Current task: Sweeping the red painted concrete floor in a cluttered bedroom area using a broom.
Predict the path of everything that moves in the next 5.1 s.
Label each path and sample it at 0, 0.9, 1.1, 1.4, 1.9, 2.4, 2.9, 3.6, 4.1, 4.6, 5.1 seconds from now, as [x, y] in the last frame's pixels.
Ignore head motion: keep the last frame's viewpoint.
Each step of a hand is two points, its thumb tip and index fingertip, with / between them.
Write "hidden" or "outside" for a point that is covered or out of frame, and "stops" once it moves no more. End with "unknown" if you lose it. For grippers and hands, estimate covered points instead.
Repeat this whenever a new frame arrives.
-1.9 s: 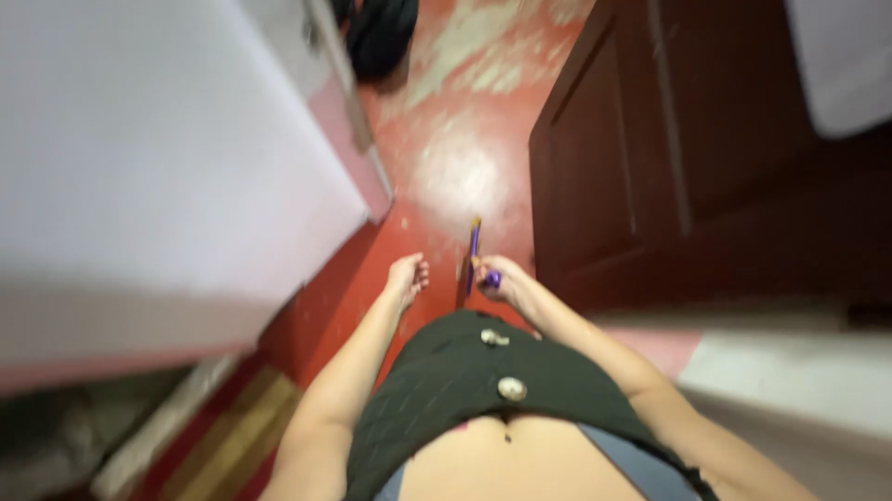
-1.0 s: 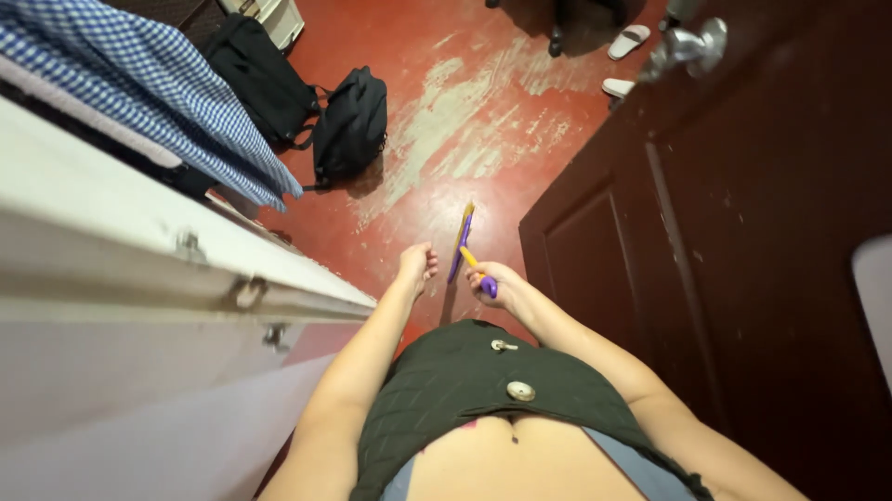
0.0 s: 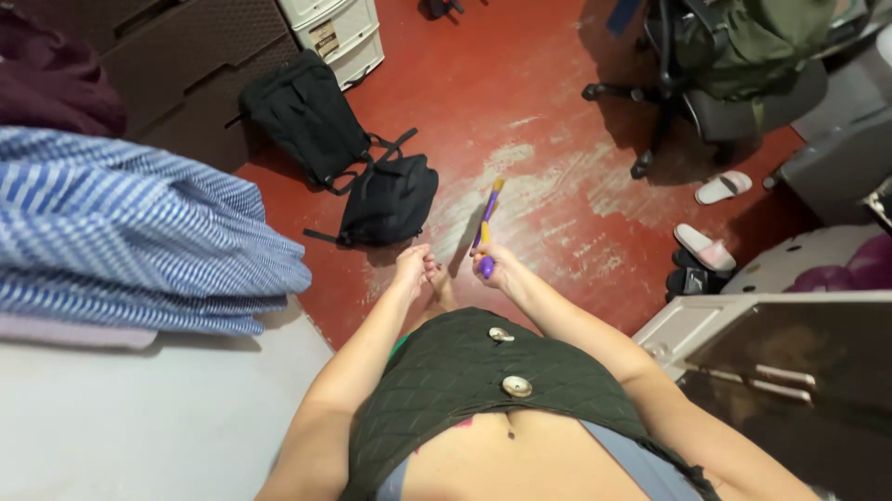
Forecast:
broom with yellow handle and purple head: [485, 234] [484, 111] [484, 89] [480, 63] [453, 52] [432, 27] [409, 36] outside outside outside outside
left hand: [426, 247]/[429, 245] [439, 107]/[442, 109] [445, 80]/[448, 83] [439, 67]/[442, 70] [416, 48]/[419, 52] [399, 47]/[403, 51] [364, 31]/[369, 37] outside outside outside outside
right hand: [473, 249]/[476, 249] [479, 122]/[481, 122] [477, 103]/[479, 105] [480, 72]/[480, 73] [456, 57]/[453, 56] [435, 46]/[435, 48] [402, 43]/[403, 46] outside outside outside outside

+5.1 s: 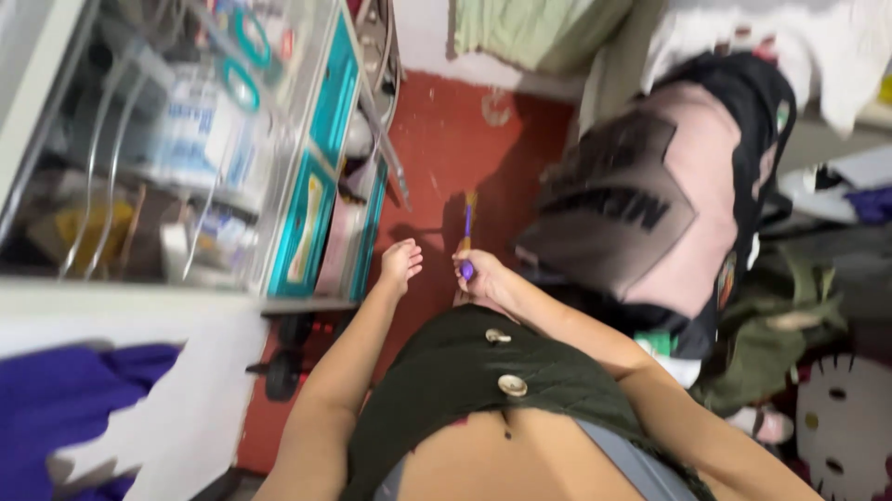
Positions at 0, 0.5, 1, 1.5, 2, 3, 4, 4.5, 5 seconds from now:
broom with yellow handle and purple head: [466, 244] [468, 160] [462, 115] [452, 106] [459, 99] [463, 37] [464, 153] [465, 47] [462, 48]
clear plastic cabinet door: [386, 153] [385, 150] [381, 162] [368, 155] [375, 148] [398, 151] stops
left hand: [411, 242]/[414, 239] [417, 178]/[418, 175] [414, 156]/[399, 156] [381, 154]/[358, 158] [393, 161]/[388, 171] [450, 128]/[448, 136] [487, 158]/[483, 167] [470, 110]/[464, 119] [483, 129]/[479, 138]
right hand: [455, 254]/[458, 256] [464, 172]/[462, 174] [457, 133]/[457, 133] [455, 130]/[455, 132] [461, 120]/[464, 119] [472, 39]/[475, 40] [474, 109]/[475, 115] [493, 9]/[488, 15] [475, 45]/[477, 47]

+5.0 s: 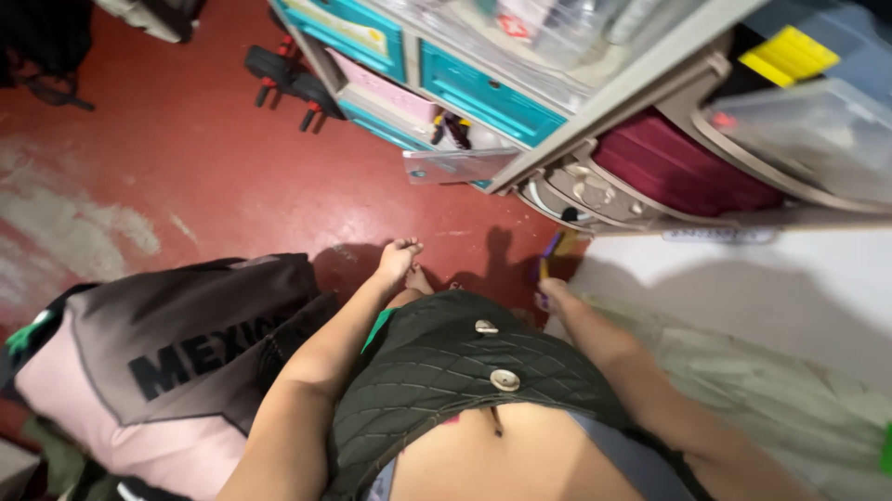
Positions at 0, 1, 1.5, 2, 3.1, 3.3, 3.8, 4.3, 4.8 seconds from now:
broom with yellow handle and purple head: [545, 266] [443, 227] [456, 229] [341, 175] [499, 327] [453, 303] [346, 211] [474, 311] [433, 318]
left hand: [421, 247]/[419, 243] [371, 235]/[368, 232] [350, 245]/[348, 242] [334, 255]/[331, 254] [438, 344]/[428, 348] [448, 334]/[438, 337] [431, 289]/[418, 292] [440, 310]/[428, 311] [445, 329]/[435, 329]
right hand: [543, 282]/[541, 283] [502, 259]/[494, 253] [465, 227]/[464, 233] [353, 179]/[351, 180] [506, 299]/[507, 292] [459, 261]/[461, 256] [385, 191]/[381, 185] [487, 278]/[490, 278] [429, 279]/[434, 278]

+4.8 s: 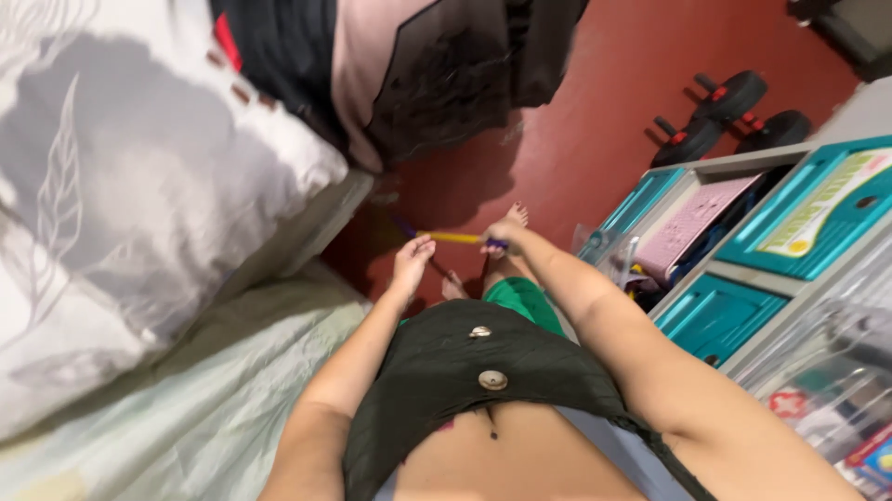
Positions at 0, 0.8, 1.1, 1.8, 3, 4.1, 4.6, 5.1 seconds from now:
broom with yellow handle and purple head: [439, 235] [603, 99] [532, 198] [644, 74] [658, 97] [724, 49] outside outside
left hand: [431, 249]/[430, 237] [551, 165]/[552, 154] [546, 157]/[549, 145] [587, 116]/[589, 109] outside outside outside outside
right hand: [481, 239]/[481, 245] [623, 162]/[626, 154] [555, 210]/[554, 214] [675, 102]/[677, 107] [641, 101]/[642, 94] [686, 75]/[683, 77] outside outside

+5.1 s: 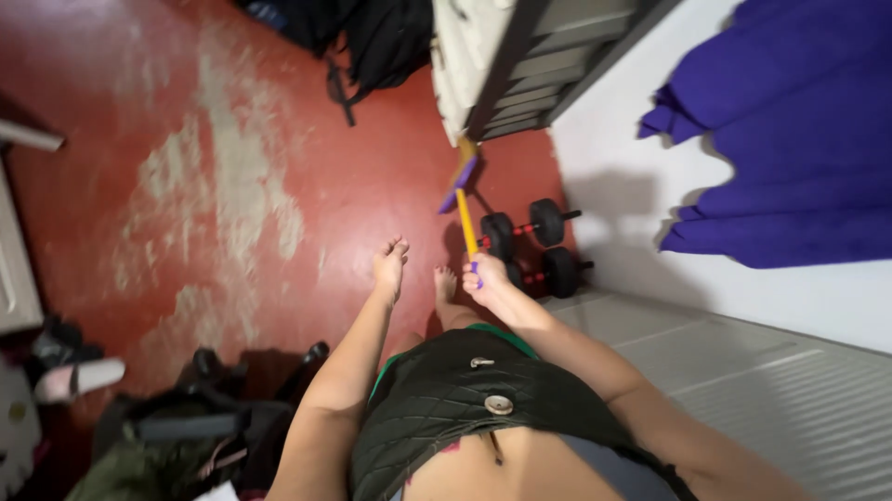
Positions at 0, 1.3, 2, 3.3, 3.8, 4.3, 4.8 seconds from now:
broom with yellow handle and purple head: [464, 213] [358, 183] [432, 229] [406, 117] [275, 126] [214, 140] [365, 267]
left hand: [403, 240]/[401, 235] [355, 240]/[352, 237] [336, 239]/[333, 232] [269, 162]/[270, 158] [230, 166]/[231, 169] [206, 194]/[209, 200] [296, 275]/[296, 282]
right hand: [472, 255]/[470, 257] [382, 206]/[382, 210] [433, 248]/[432, 254] [424, 137]/[423, 137] [295, 140]/[293, 144] [285, 132]/[282, 132] [375, 230]/[377, 226]

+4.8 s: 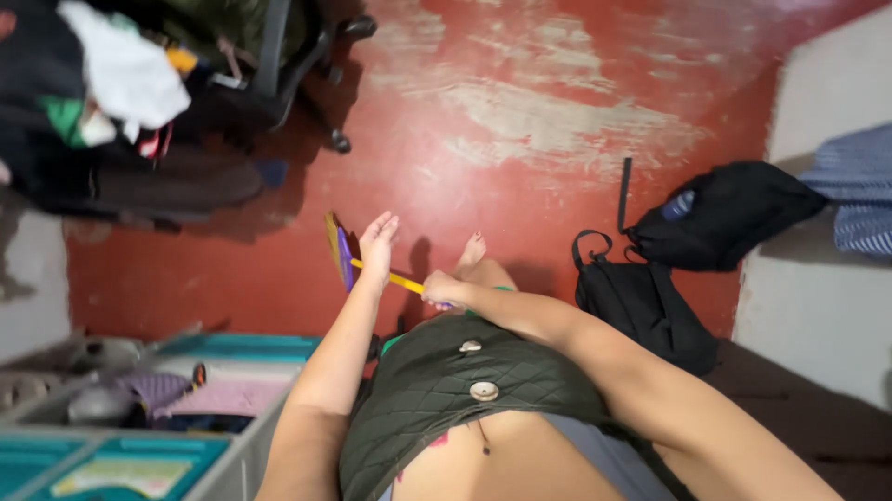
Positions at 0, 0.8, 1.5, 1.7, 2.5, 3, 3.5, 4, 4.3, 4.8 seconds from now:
broom with yellow handle and purple head: [387, 276] [554, 154] [409, 226] [369, 163] [551, 40] [392, 93] [393, 61] outside outside outside
left hand: [392, 221]/[389, 211] [461, 205]/[456, 197] [409, 197]/[403, 191] [392, 184]/[387, 179] [406, 101]/[406, 96] [383, 96]/[383, 92] [381, 88]/[380, 87] outside outside outside
right hand: [420, 296]/[424, 299] [600, 180]/[606, 186] [468, 226]/[466, 226] [426, 140]/[420, 179] [575, 86]/[573, 92] [445, 118]/[442, 120] [447, 81]/[446, 79] [598, 23]/[597, 28] outside/[572, 10] outside

